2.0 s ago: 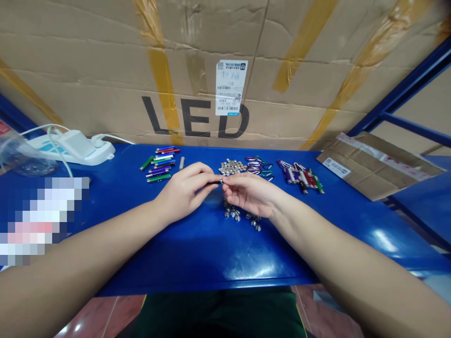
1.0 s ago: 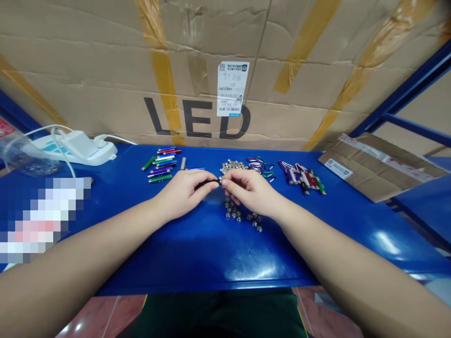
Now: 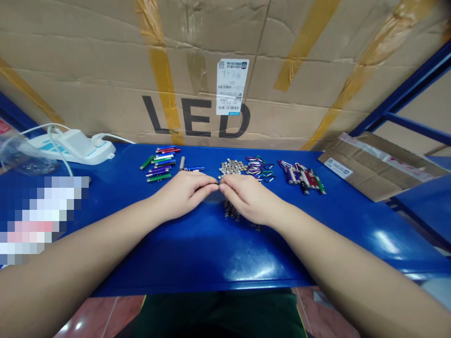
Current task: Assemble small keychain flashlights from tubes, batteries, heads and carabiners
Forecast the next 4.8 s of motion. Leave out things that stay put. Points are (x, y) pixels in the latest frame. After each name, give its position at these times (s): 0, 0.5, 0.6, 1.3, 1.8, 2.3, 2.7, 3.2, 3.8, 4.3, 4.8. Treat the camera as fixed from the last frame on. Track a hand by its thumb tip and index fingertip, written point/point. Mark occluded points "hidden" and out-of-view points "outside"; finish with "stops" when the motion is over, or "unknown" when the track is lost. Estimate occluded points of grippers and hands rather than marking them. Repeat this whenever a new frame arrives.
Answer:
black flashlight tube: (216, 183) (214, 185) (215, 183) (215, 187) (215, 185) (210, 174) (211, 173) (216, 177) (214, 174) (212, 173) (217, 179)
silver flashlight end cap: (219, 182) (220, 186) (220, 183) (220, 187) (221, 185) (214, 173) (215, 172) (220, 176) (218, 173) (216, 172) (223, 177)
small carabiner clip: hidden hidden hidden hidden hidden (266, 172) (254, 169) (225, 171) (224, 169) (222, 172) (227, 174)
left hand: (217, 187)/(218, 191) (216, 189)/(217, 187) (217, 186)/(217, 188) (219, 186)/(213, 197) (217, 183)/(214, 193) (211, 176)/(211, 182) (215, 176)/(212, 182) (219, 180)/(221, 180) (219, 174)/(218, 180) (217, 175)/(214, 179) (220, 182)/(222, 183)
right hand: (219, 185)/(226, 196) (217, 182)/(228, 195) (219, 182)/(228, 195) (221, 189)/(229, 199) (242, 180)/(246, 186) (277, 183)/(273, 184) (252, 176)/(258, 163) (225, 182)/(224, 162) (222, 178)/(230, 165) (220, 183)/(227, 172) (227, 174)/(231, 170)

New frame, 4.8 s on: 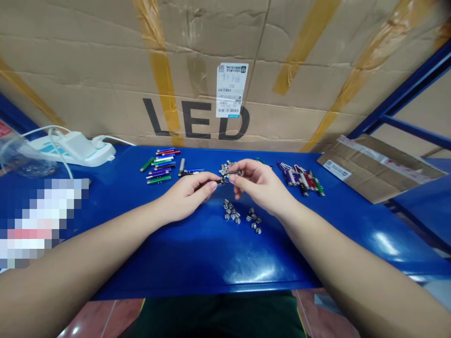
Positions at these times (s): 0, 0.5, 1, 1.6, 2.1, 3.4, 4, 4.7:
black flashlight tube: (217, 181) (294, 149) hidden hidden hidden hidden hidden hidden
small carabiner clip: (227, 177) (288, 155) (280, 167) stops
green flashlight tube: (159, 179) (159, 179) (159, 179) (159, 179) hidden hidden hidden (214, 185)
small silver battery piece: hidden hidden hidden hidden hidden hidden (233, 183) (222, 184)
left hand: (220, 184)/(222, 185) (215, 186)/(219, 180) (214, 189)/(220, 182) (216, 194)/(218, 195) (188, 177)/(192, 175) (212, 186)/(219, 180) (215, 187)/(223, 179) (217, 188)/(224, 185)
right hand: (227, 177)/(231, 172) (286, 153)/(293, 151) (284, 163)/(284, 160) (279, 174)/(278, 172) (279, 178)/(282, 178) (240, 179)/(236, 181) (238, 188)/(236, 190) (224, 187)/(224, 184)

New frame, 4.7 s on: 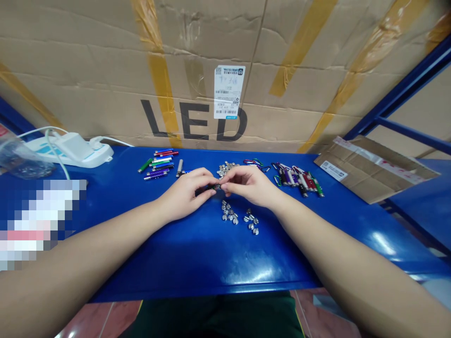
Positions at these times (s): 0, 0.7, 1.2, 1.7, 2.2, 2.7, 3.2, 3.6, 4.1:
green flashlight tube: (211, 186) (215, 186) (218, 186) (218, 180) (216, 180) (211, 179) (207, 178) stops
left hand: (215, 189)/(222, 186) (217, 189)/(221, 187) (216, 189)/(219, 187) (216, 185)/(224, 178) (211, 183)/(221, 186) (208, 187)/(214, 188) (212, 183)/(215, 174) (211, 184)/(214, 179) (206, 173)/(205, 170)
right hand: (221, 188)/(221, 185) (222, 192)/(224, 185) (222, 188)/(223, 182) (225, 178)/(224, 175) (222, 181)/(219, 181) (225, 183)/(222, 178) (226, 182)/(221, 180) (225, 183)/(221, 180) (220, 183)/(218, 178)

